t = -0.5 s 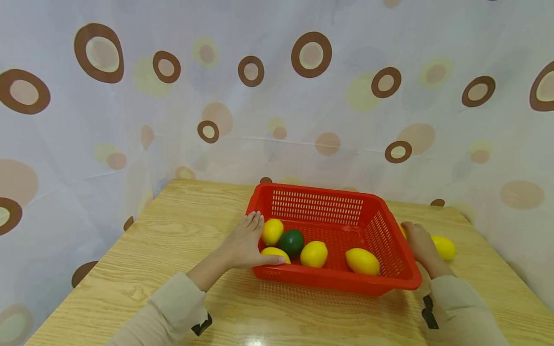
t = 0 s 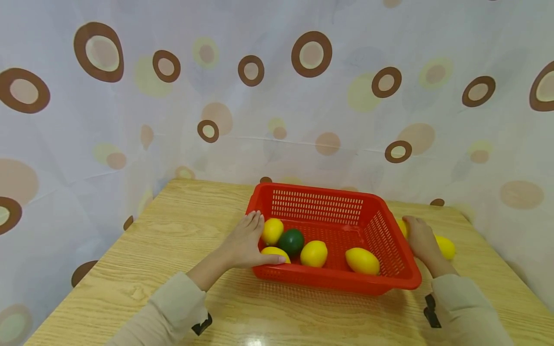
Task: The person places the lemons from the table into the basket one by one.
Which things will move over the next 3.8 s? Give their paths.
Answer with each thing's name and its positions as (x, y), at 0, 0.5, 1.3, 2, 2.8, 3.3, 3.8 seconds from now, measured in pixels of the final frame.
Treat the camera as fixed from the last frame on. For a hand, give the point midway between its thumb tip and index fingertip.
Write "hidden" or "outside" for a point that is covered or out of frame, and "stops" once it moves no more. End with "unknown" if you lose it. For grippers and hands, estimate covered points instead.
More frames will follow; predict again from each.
yellow lemon: (403, 229) (404, 226) (408, 221) (410, 214) (406, 210) (400, 209) (393, 210)
right hand: (403, 224) (405, 223) (407, 219) (409, 212) (405, 208) (399, 207) (392, 208)

